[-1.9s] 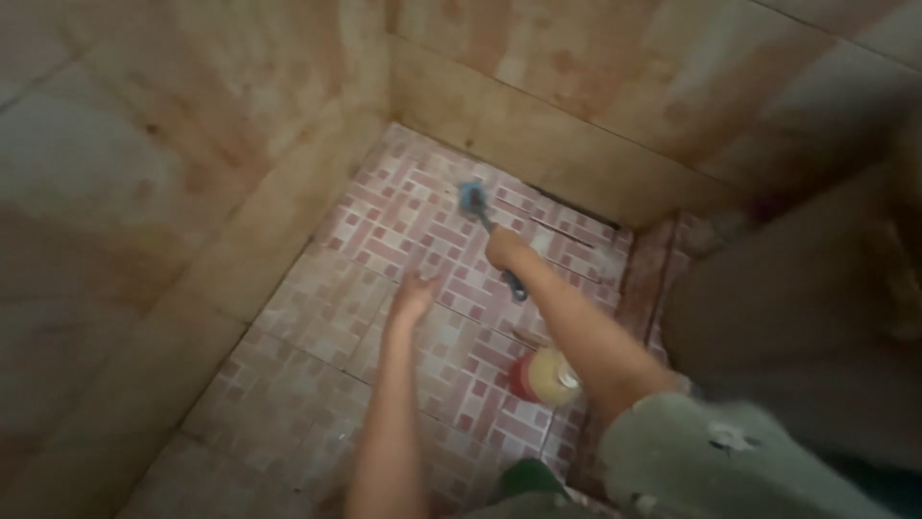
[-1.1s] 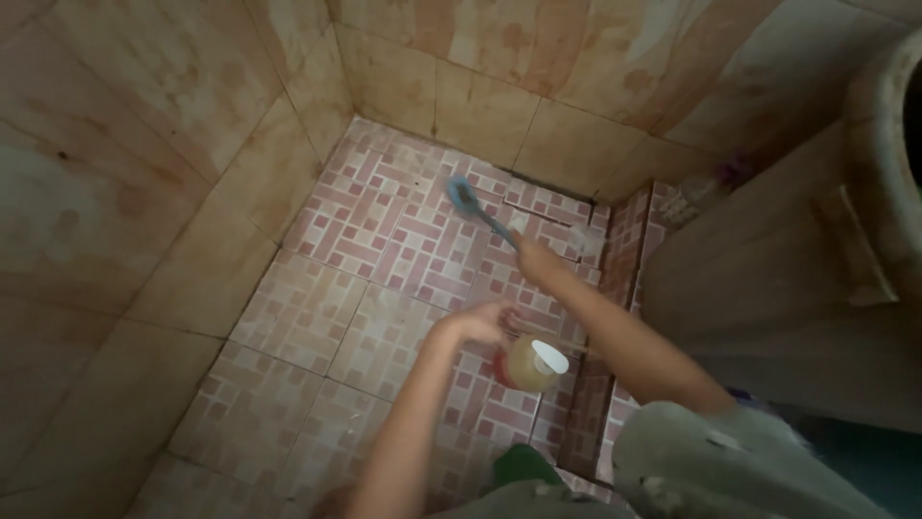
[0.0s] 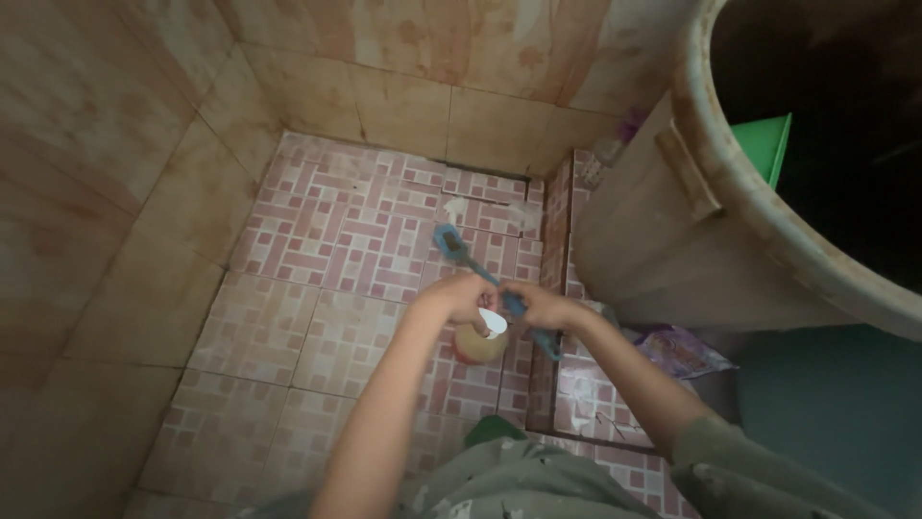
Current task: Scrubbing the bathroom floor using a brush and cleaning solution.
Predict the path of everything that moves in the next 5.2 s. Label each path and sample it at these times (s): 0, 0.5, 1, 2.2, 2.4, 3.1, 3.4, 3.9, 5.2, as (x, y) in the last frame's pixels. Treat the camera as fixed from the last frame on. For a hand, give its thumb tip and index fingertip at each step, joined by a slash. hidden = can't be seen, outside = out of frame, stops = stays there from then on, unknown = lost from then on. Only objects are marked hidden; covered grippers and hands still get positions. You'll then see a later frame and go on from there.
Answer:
blue long-handled scrub brush: (490, 281) (486, 293) (550, 280) (587, 323) (587, 316) (571, 314) (500, 244) (446, 275) (415, 270)
pump bottle with yellow liquid and red label: (480, 339) (472, 337) (541, 334) (657, 395) (662, 394) (630, 368) stops
beige round-headed toilet brush: (588, 308) (588, 308) (588, 308) (588, 308) (588, 308) (588, 308) (588, 308) (588, 308) (529, 300)
left hand: (477, 340)/(486, 312) (484, 339)/(483, 315) (577, 337)/(565, 309) (699, 403)/(699, 382) (698, 397)/(698, 373) (729, 396)/(696, 368) (613, 270)/(586, 267) (454, 288)/(446, 282) (427, 293)/(428, 297)
right hand: (516, 332)/(495, 295) (504, 350)/(484, 318) (609, 339)/(573, 306) (655, 360)/(607, 341) (649, 352)/(608, 336) (658, 363)/(624, 339) (588, 344)/(558, 310) (472, 314)/(466, 295) (454, 283)/(463, 271)

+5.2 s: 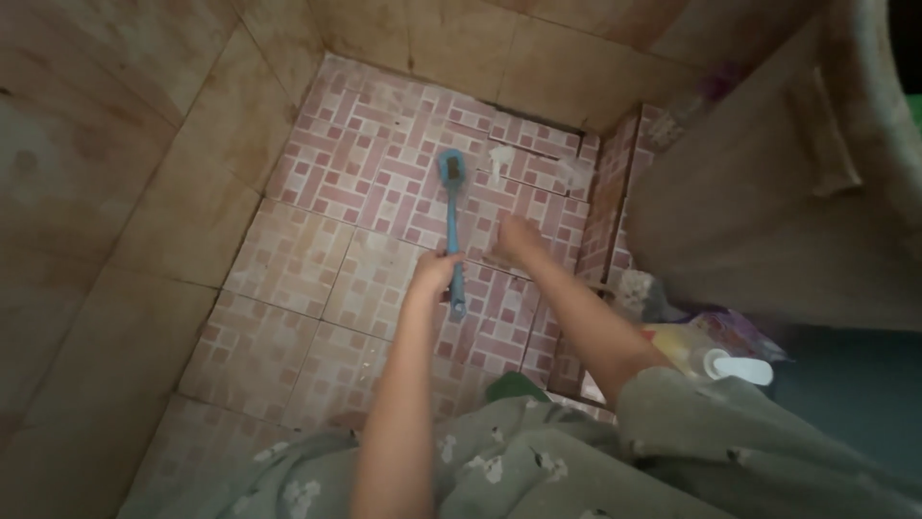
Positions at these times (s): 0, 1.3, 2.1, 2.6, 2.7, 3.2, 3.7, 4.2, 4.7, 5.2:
blue long-handled scrub brush: (452, 228) (457, 226) (456, 225) (465, 210) (459, 211) (461, 217) (474, 211) (481, 211) (480, 211) (472, 222)
beige round-headed toilet brush: (583, 284) (536, 104) (573, 86) (595, 154) (576, 161) (562, 161) (746, 252) (794, 311) (763, 309) (667, 364)
left hand: (462, 254)/(463, 258) (469, 252)/(466, 255) (470, 251)/(464, 255) (480, 230)/(481, 238) (474, 226)/(476, 236) (468, 234)/(468, 243) (482, 223)/(481, 235) (490, 221)/(489, 232) (490, 222)/(489, 232) (477, 230)/(477, 238)
right hand: (491, 245)/(501, 234) (529, 84)/(539, 77) (572, 51)/(582, 30) (599, 109)/(614, 85) (584, 112)/(597, 89) (563, 115)/(577, 93) (814, 255)/(827, 234) (899, 339)/(899, 315) (856, 346)/(851, 324) (746, 400)/(734, 375)

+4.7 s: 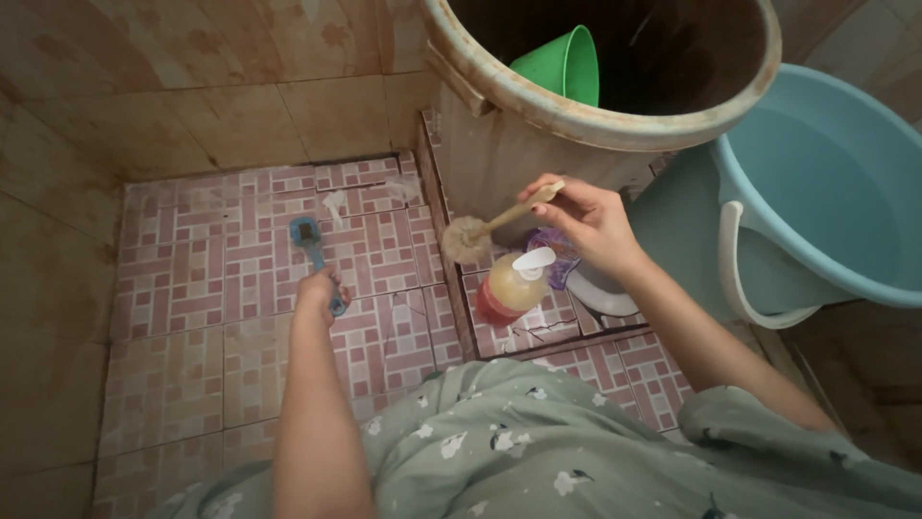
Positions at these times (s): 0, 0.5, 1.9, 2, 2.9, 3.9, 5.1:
blue long-handled scrub brush: (317, 261) (315, 273) (308, 299) (317, 298) (391, 318) (386, 319) (386, 299)
beige round-headed toilet brush: (503, 219) (444, 297) (437, 360) (435, 361) (442, 392) (526, 390) (569, 257)
left hand: (331, 266)/(334, 274) (324, 278)/(327, 285) (334, 313)/(331, 317) (344, 312)/(341, 315) (412, 331)/(407, 340) (404, 331)/(399, 341) (403, 315)/(398, 319)
right hand: (536, 210)/(528, 198) (476, 282)/(465, 270) (451, 345)/(455, 331) (449, 347)/(455, 333) (464, 383)/(468, 368) (547, 372)/(554, 357) (581, 195)/(599, 188)

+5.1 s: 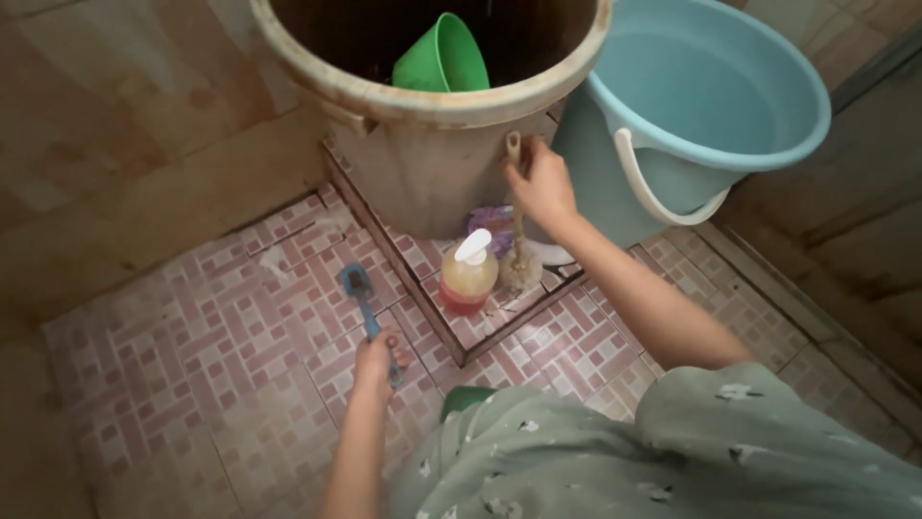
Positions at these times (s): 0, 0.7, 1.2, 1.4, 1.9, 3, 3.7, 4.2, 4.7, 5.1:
blue long-handled scrub brush: (369, 320) (370, 314) (355, 306) (354, 298) (311, 239) (282, 267) (230, 284) (345, 286) (325, 243) (376, 269)
beige round-headed toilet brush: (517, 219) (506, 189) stops
left hand: (389, 328)/(387, 334) (391, 326)/(390, 332) (361, 317)/(377, 308) (357, 315)/(378, 312) (363, 333)/(372, 329) (349, 334)/(344, 339) (343, 327)/(343, 330) (348, 324)/(346, 325) stops
right hand: (507, 161)/(520, 149) (544, 184)/(571, 152) (353, 332)/(358, 315) (364, 316)/(363, 309) (329, 263)/(332, 268) (307, 287)/(311, 287) (272, 295)/(278, 295) (387, 305)/(380, 289) (356, 267)/(343, 254) (400, 295)/(390, 281)

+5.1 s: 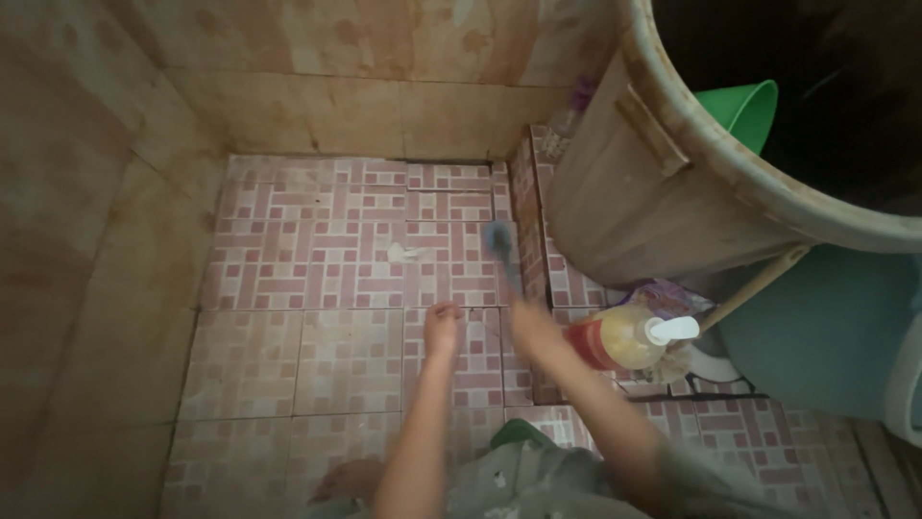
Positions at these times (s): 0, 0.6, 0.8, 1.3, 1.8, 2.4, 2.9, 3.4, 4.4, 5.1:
blue long-handled scrub brush: (511, 281) (503, 227) (523, 245) (498, 279) (450, 286) (474, 291) (461, 256) (421, 211) (412, 310) (388, 273)
left hand: (453, 307)/(451, 304) (452, 309)/(451, 305) (458, 309)/(457, 307) (448, 304)/(445, 302) (442, 303)/(438, 303) (446, 307)/(441, 307) (447, 307)/(440, 307) (440, 304)/(437, 304) (414, 311)/(410, 314) (405, 318)/(397, 322)
right hand: (520, 318)/(516, 299) (492, 261)/(495, 255) (521, 281)/(520, 266) (510, 324)/(509, 289) (469, 331)/(466, 302) (509, 352)/(497, 312) (477, 303)/(473, 270) (432, 254)/(431, 235) (465, 356)/(446, 326) (425, 301)/(412, 283)

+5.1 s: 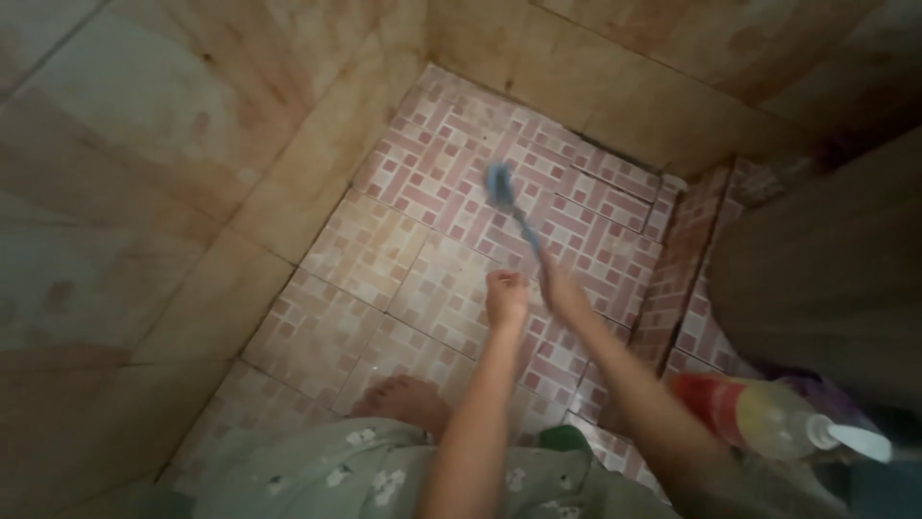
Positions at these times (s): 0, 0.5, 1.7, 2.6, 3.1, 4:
blue long-handled scrub brush: (526, 228) (481, 279) (486, 190) (459, 230) (427, 219) (426, 172)
left hand: (521, 276)/(510, 276) (442, 275)/(436, 285) (478, 255)/(473, 262) (458, 249)/(450, 248) (425, 226)/(415, 224) (389, 245)/(386, 237)
right hand: (546, 272)/(542, 249) (516, 354)/(507, 311) (515, 246)/(505, 207) (486, 281)/(475, 245) (449, 259)/(445, 228) (432, 195)/(433, 175)

